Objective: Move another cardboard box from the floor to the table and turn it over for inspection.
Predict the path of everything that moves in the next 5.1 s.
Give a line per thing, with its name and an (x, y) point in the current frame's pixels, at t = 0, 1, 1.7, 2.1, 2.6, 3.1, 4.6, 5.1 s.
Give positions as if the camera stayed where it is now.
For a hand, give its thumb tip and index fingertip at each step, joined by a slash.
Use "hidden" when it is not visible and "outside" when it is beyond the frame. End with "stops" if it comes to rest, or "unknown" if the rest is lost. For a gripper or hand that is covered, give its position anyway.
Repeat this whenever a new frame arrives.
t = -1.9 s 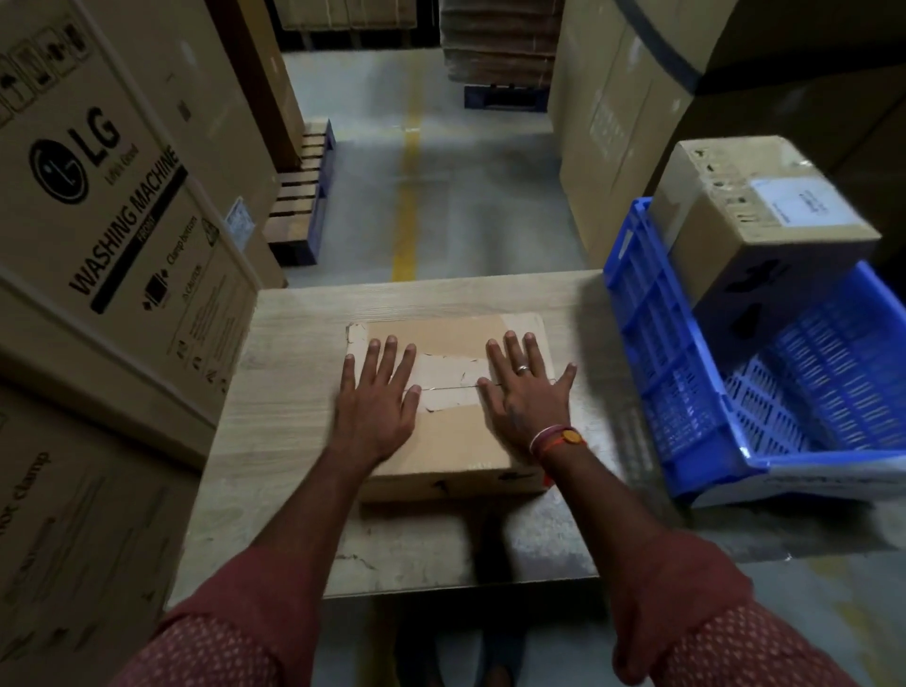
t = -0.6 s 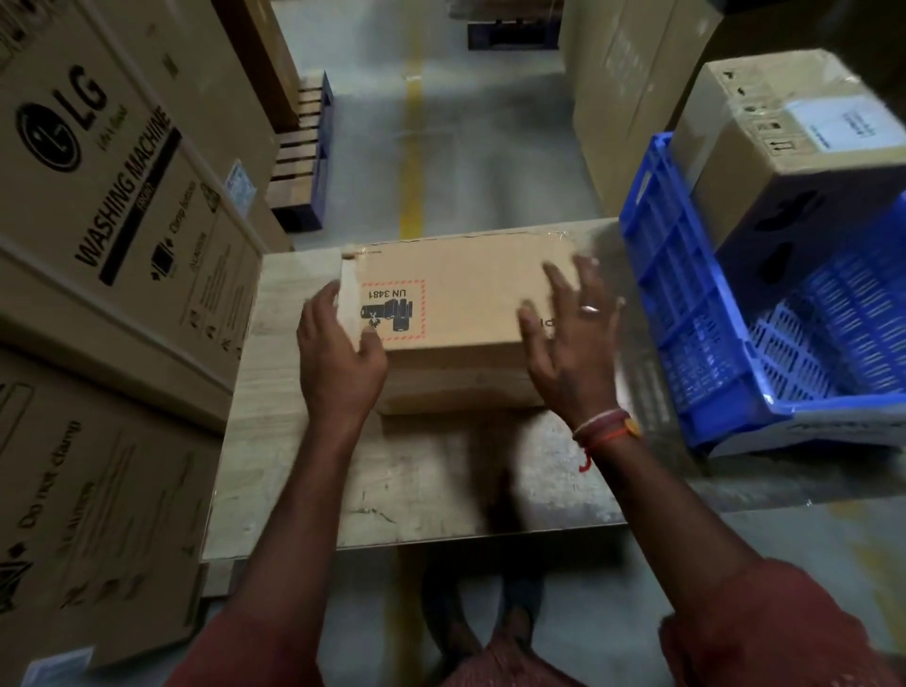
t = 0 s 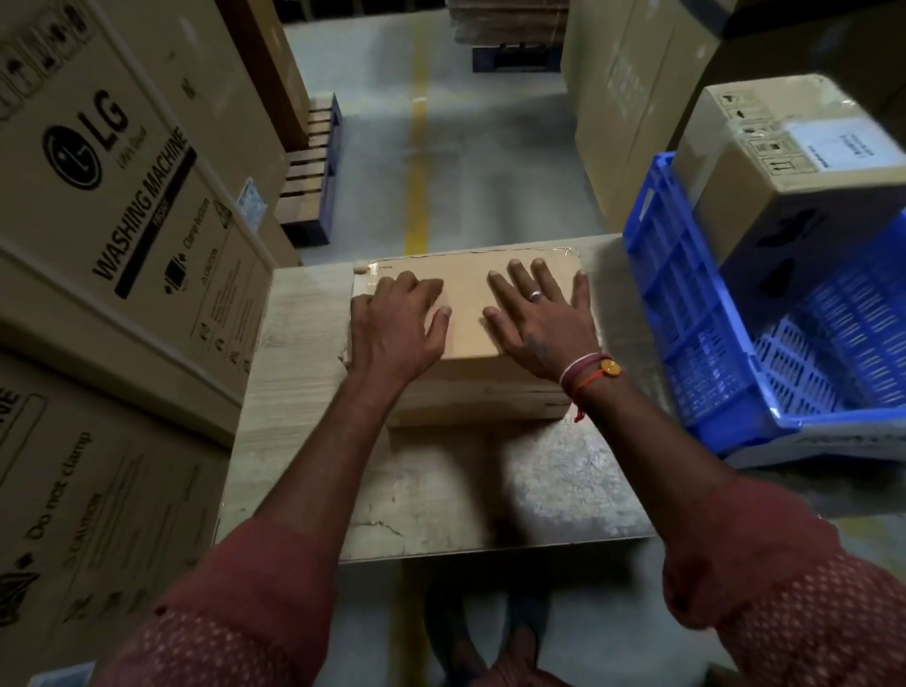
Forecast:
punctured PICO cardboard box: (470, 329) (457, 311) (479, 367) (483, 364) (485, 370) (487, 373) (487, 348) (679, 259)
left hand: (444, 306)/(435, 281) (391, 297)/(329, 250) (407, 433)/(388, 423) (468, 353)/(441, 317) (474, 366)/(452, 323) (463, 348)/(410, 300) (410, 364)/(362, 341) (509, 300)/(452, 258)
right hand: (492, 307)/(497, 270) (520, 292)/(580, 229) (567, 397)/(575, 397) (491, 351)/(499, 315) (485, 339)/(495, 309) (512, 333)/(548, 293) (565, 410)/(605, 320) (823, 355)/outside

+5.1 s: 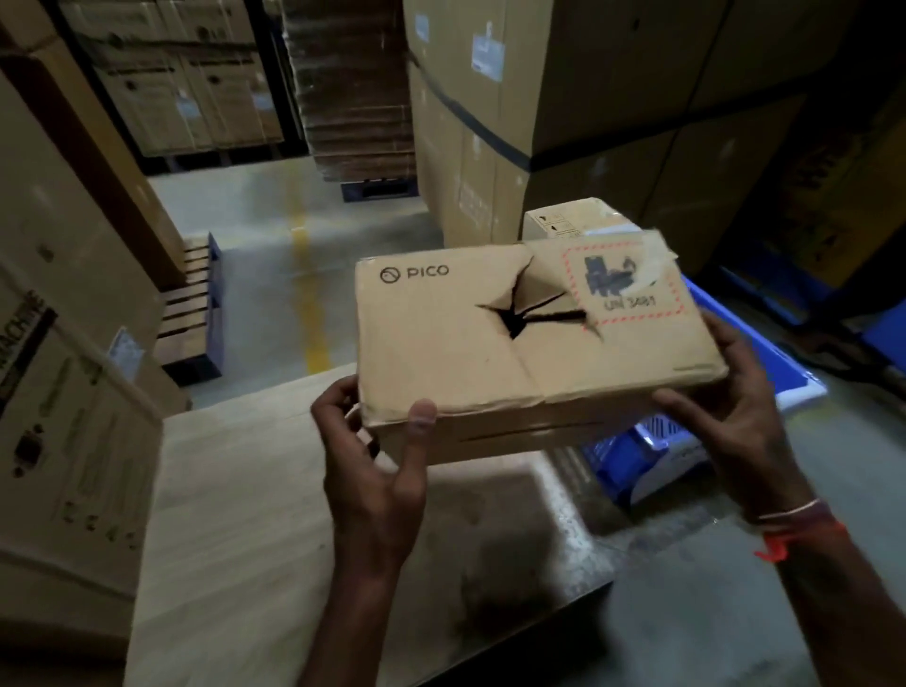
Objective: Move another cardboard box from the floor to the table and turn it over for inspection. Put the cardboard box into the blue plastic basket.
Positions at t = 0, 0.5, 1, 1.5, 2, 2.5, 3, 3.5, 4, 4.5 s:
punctured PICO cardboard box: (535, 347) hidden hidden hidden hidden hidden (738, 267) (730, 305) (697, 341) (710, 339)

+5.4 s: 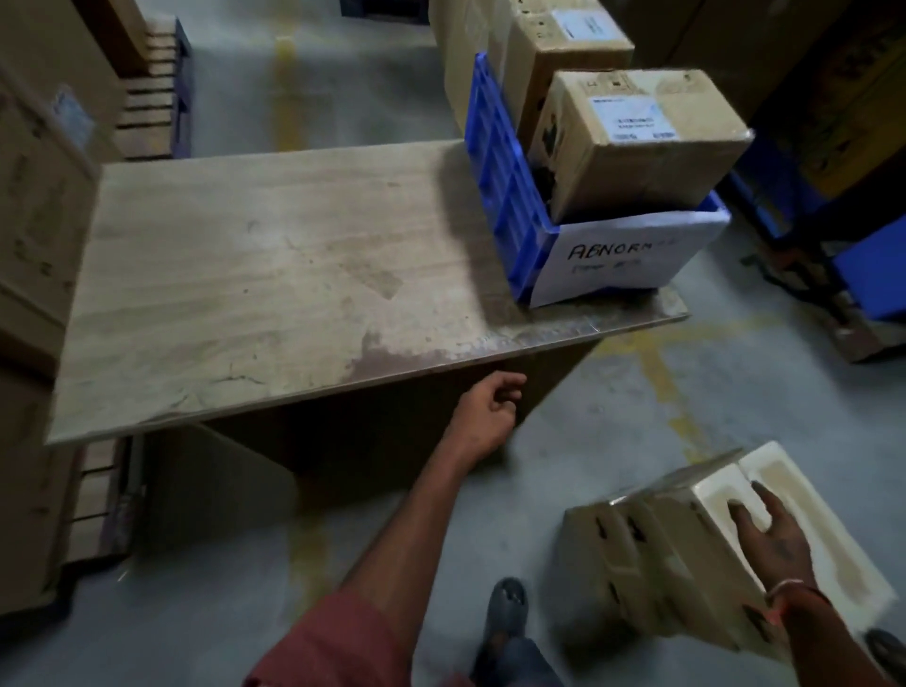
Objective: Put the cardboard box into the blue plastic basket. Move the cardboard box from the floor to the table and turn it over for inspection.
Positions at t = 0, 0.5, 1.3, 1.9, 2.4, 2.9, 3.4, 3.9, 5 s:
PICO cardboard box with wet stains: (772, 545) (798, 548) (822, 550) (820, 547) outside outside outside (284, 241) (295, 219)
left hand: (503, 411)/(523, 384) (719, 486)/(721, 461) (770, 494)/(773, 467) (765, 505)/(762, 471) (885, 362)/(903, 319) outside (217, 45)/outside (219, 256)/(189, 236) (268, 236)/(249, 208)
right hand: (723, 504)/(750, 493) (840, 599)/(862, 621) (823, 578)/(845, 573) (808, 582)/(836, 577) outside outside (455, 60)/outside (364, 208)/(404, 193) (316, 232)/(340, 199)

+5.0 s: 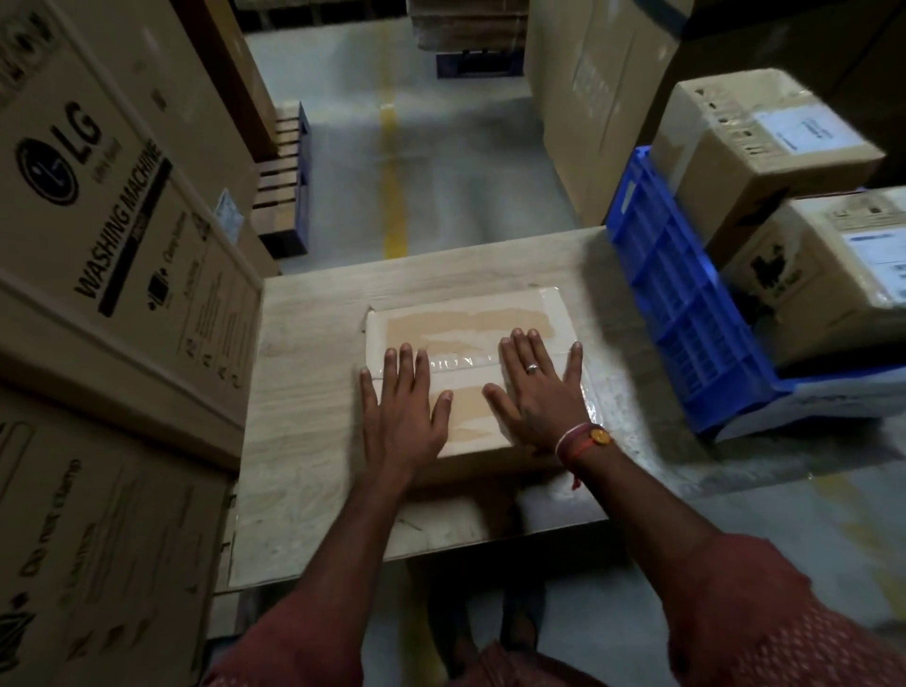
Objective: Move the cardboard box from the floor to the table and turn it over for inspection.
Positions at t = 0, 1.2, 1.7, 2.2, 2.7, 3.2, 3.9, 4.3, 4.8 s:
PICO cardboard box with wet stains: (478, 380) (473, 381) (476, 379) (462, 326) (468, 311) (460, 314) (469, 323) (469, 309) (474, 339)
left hand: (445, 391)/(418, 351) (450, 352)/(428, 312) (440, 344)/(410, 306) (391, 264)/(359, 248) (401, 325)/(376, 310) (451, 296)/(433, 257) (429, 281)/(383, 258) (424, 271)/(374, 253) (432, 386)/(407, 381)
right hand: (490, 380)/(508, 335) (485, 349)/(489, 310) (491, 346)/(496, 305) (505, 256)/(533, 213) (518, 319)/(529, 298) (468, 284)/(475, 253) (505, 274)/(524, 236) (516, 275)/(538, 226) (535, 392)/(541, 377)

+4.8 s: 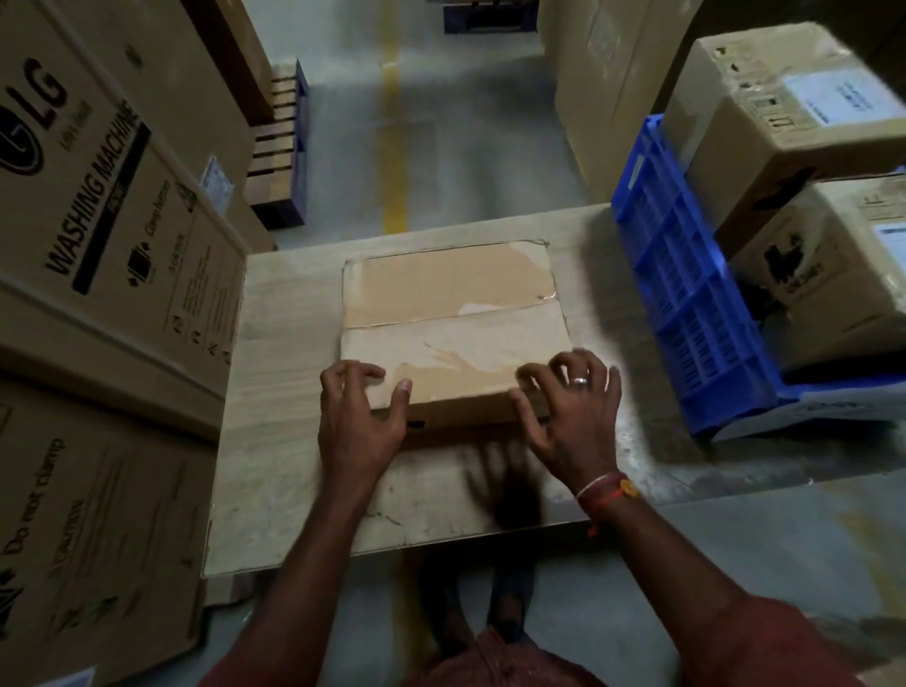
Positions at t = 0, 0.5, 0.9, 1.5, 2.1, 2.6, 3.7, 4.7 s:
PICO cardboard box with wet stains: (453, 333) (456, 333) (454, 333) (451, 335) (443, 261) (443, 320) (445, 316) (440, 246)
left hand: (406, 382)/(381, 376) (429, 351)/(416, 312) (430, 353)/(415, 316) (406, 301)/(381, 259) (326, 235)/(307, 234) (349, 319)/(318, 297) (385, 311)/(324, 343) (405, 370)/(358, 315)
right hand: (517, 391)/(525, 375) (468, 348)/(478, 316) (468, 312)/(474, 273) (472, 297)/(479, 259) (516, 232)/(558, 193) (503, 312)/(522, 270) (514, 324)/(553, 265) (539, 305)/(519, 297)

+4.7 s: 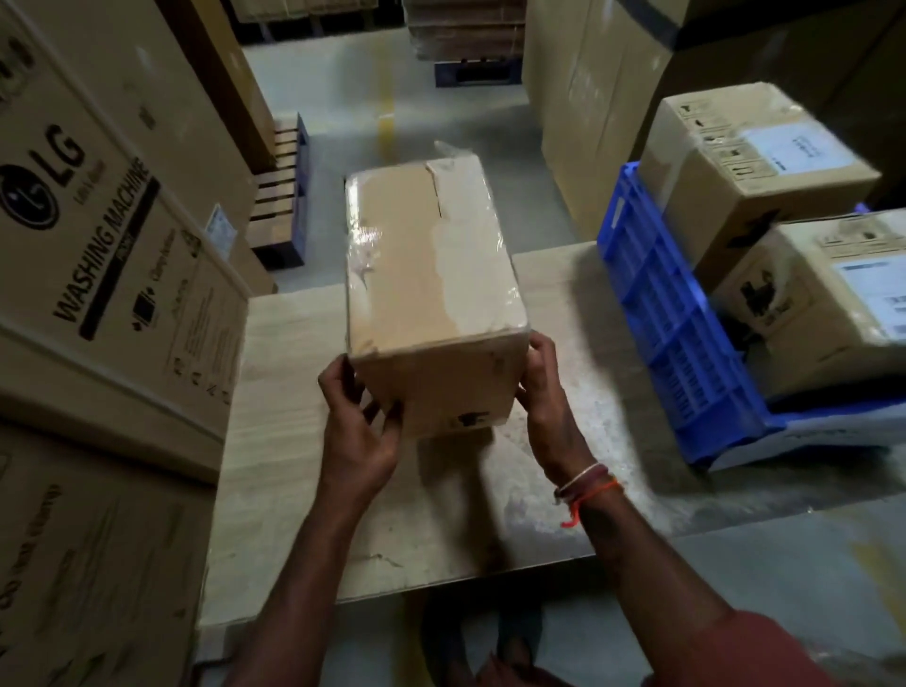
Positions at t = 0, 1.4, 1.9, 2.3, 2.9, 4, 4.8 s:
PICO cardboard box with wet stains: (433, 290) (436, 340) (437, 327) (434, 355) (436, 357) (434, 367) (425, 350)
left hand: (402, 408)/(356, 357) (415, 279)/(377, 266) (426, 377)/(362, 331) (423, 458)/(364, 394) (410, 294)/(385, 262) (407, 297)/(358, 255) (402, 332)/(316, 302)
right hand: (527, 345)/(510, 336) (430, 301)/(462, 228) (464, 349)/(522, 274) (493, 405)/(497, 399) (423, 311)/(443, 263) (415, 313)/(427, 265) (432, 339)/(505, 266)

